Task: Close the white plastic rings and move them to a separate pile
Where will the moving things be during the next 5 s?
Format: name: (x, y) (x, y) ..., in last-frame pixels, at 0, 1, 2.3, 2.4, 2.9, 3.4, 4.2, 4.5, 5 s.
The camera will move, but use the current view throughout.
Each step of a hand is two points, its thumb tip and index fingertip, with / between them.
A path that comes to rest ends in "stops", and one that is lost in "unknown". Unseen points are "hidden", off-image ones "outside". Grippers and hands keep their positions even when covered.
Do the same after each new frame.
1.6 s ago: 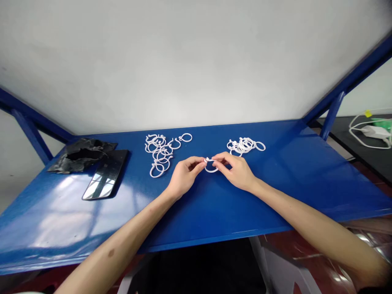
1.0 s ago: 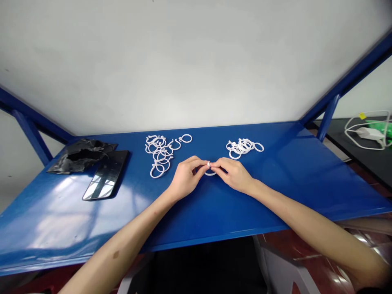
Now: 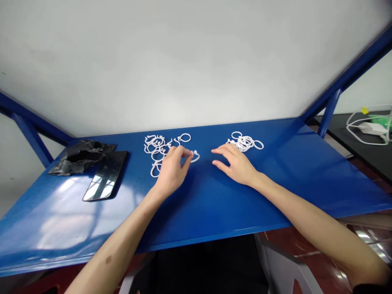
white plastic ring: (193, 157) (208, 171) hidden hidden hidden hidden hidden hidden hidden
white plastic ring: (185, 137) (185, 137) (207, 170) (204, 168) (206, 165) (206, 174) (224, 153) hidden hidden
white plastic ring: (174, 144) (174, 144) (174, 144) (174, 144) (174, 144) (174, 144) (174, 144) (175, 146) (199, 158)
left hand: (190, 156)/(190, 157) (203, 167)/(209, 169) (203, 170)/(201, 171) (201, 168)/(199, 171) (202, 168)/(200, 161) (203, 169)/(205, 172) (196, 161)/(195, 153) (179, 157)/(179, 147) (199, 167)/(202, 169)
right hand: (214, 162)/(211, 153) (211, 172)/(207, 173) (212, 166)/(208, 164) (214, 162)/(210, 163) (212, 167)/(209, 159) (210, 173)/(206, 173) (225, 149)/(220, 148) (245, 134)/(241, 131) (212, 163)/(209, 154)

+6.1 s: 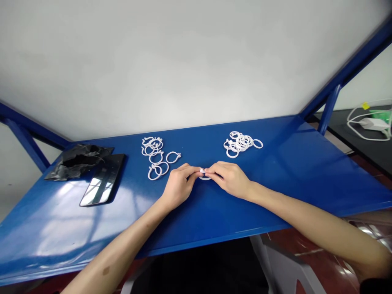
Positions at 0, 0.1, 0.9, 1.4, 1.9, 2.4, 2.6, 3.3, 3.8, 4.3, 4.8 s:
white plastic ring: (205, 174) (205, 175) (220, 155) (238, 140) hidden hidden hidden hidden hidden hidden hidden
white plastic ring: (173, 158) (173, 158) (173, 158) (180, 157) (205, 171) (208, 174) (206, 171) (204, 174) (235, 139) (240, 139) hidden
white plastic ring: (162, 168) (162, 168) (162, 168) (162, 168) (162, 168) (162, 168) (162, 168) (162, 168) (171, 167) (179, 166) (199, 171)
left hand: (200, 171)/(205, 173) (198, 172)/(204, 175) (193, 164)/(194, 160) (181, 161)/(180, 164) (204, 173)/(201, 175) (203, 171)/(199, 172) (199, 167)/(195, 171) (198, 170)/(201, 176) (178, 162)/(173, 156) (183, 166)/(184, 165) (205, 176)/(198, 184)
right hand: (207, 174)/(206, 176) (207, 176)/(205, 179) (221, 149)/(218, 150) (234, 137)/(232, 134) (208, 170)/(204, 168) (208, 170)/(203, 166) (206, 177)/(200, 167) (208, 176)/(198, 176) (231, 138)/(228, 138) (235, 136)/(232, 134) (205, 173)/(202, 168)

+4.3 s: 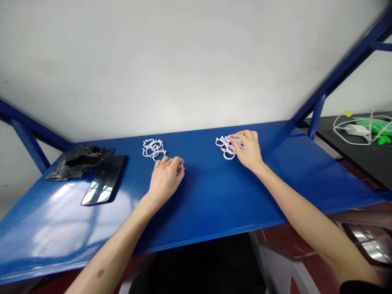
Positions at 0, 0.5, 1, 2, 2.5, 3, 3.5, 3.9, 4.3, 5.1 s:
white plastic ring: (178, 167) (198, 170) (205, 167) (204, 169) (202, 176) (235, 141) (234, 142) hidden hidden hidden
white plastic ring: hidden hidden (194, 171) hidden hidden (185, 171) (190, 171) (198, 171) (200, 170) (202, 171)
left hand: (181, 167)/(183, 166) (203, 176)/(196, 184) (198, 176)/(198, 177) (198, 170)/(198, 172) (193, 172)/(197, 178) (182, 166)/(184, 161) (187, 166)/(187, 165) (198, 169)/(194, 166) (198, 167)/(197, 168) (200, 170)/(199, 171)
right hand: (231, 139)/(228, 137) (203, 174)/(200, 169) (210, 166)/(206, 163) (210, 168)/(202, 164) (206, 176)/(197, 178) (232, 139)/(229, 138) (231, 140)/(228, 135) (206, 174)/(199, 166) (208, 170)/(200, 166) (207, 171)/(201, 170)

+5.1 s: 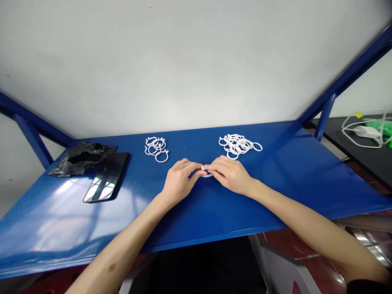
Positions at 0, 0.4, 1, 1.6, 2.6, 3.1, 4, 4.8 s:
white plastic ring: (161, 157) (173, 160) (191, 165) (200, 169) (205, 177) (211, 168) hidden hidden
white plastic ring: hidden hidden hidden hidden hidden hidden (178, 153) (210, 166)
left hand: (203, 170)/(202, 170) (170, 156)/(165, 150) (194, 167)/(196, 162) (194, 165)/(192, 170) (201, 174)/(201, 179) (199, 164)/(197, 165) (180, 158)/(179, 161) (204, 171)/(204, 169)
right hand: (211, 171)/(205, 170) (242, 138)/(239, 136) (219, 157)/(215, 155) (207, 173)/(209, 169) (211, 176)/(207, 181) (213, 164)/(209, 163) (225, 150)/(220, 147) (211, 167)/(210, 170)

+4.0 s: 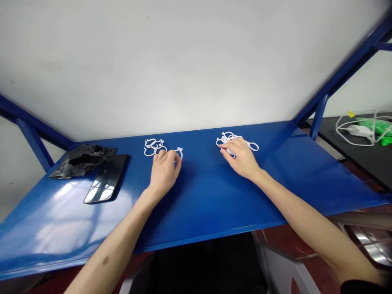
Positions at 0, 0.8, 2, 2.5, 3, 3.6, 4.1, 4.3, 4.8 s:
white plastic ring: (177, 154) (208, 166) (205, 175) (245, 139) hidden hidden hidden hidden hidden
white plastic ring: hidden (161, 150) (161, 150) (162, 151) (202, 164) (204, 171) (204, 178) (204, 175) hidden
left hand: (179, 159)/(178, 162) (203, 170)/(202, 168) (201, 171)/(204, 173) (164, 156)/(165, 157) (202, 174)/(205, 175) (201, 168)/(203, 168) (200, 174)/(203, 179) (202, 172)/(203, 176) (164, 153)/(160, 145)
right hand: (223, 150)/(218, 148) (209, 167)/(208, 170) (206, 175)/(206, 178) (240, 136)/(238, 135) (208, 166)/(204, 163) (207, 171)/(206, 169) (207, 178)/(207, 181) (206, 175)/(205, 176) (237, 138)/(238, 134)

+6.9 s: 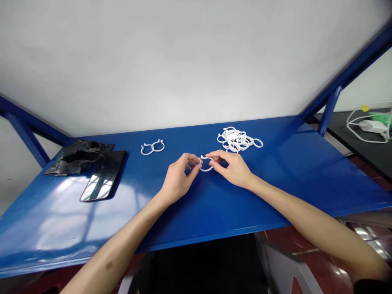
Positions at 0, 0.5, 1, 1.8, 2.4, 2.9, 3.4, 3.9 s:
white plastic ring: (158, 146) (158, 146) (158, 146) (191, 157) (205, 165) (204, 172) (206, 170) (243, 136)
left hand: (200, 164)/(199, 160) (199, 166)/(202, 168) (194, 162)/(195, 161) (193, 163)/(192, 165) (201, 168)/(201, 164) (196, 168)/(202, 171) (198, 164)/(197, 163) (156, 153)/(155, 157)
right hand: (211, 162)/(206, 157) (208, 167)/(202, 167) (209, 161)/(203, 159) (211, 160)/(209, 154) (209, 164)/(208, 162) (206, 172)/(204, 175) (207, 165)/(204, 165) (239, 134)/(238, 132)

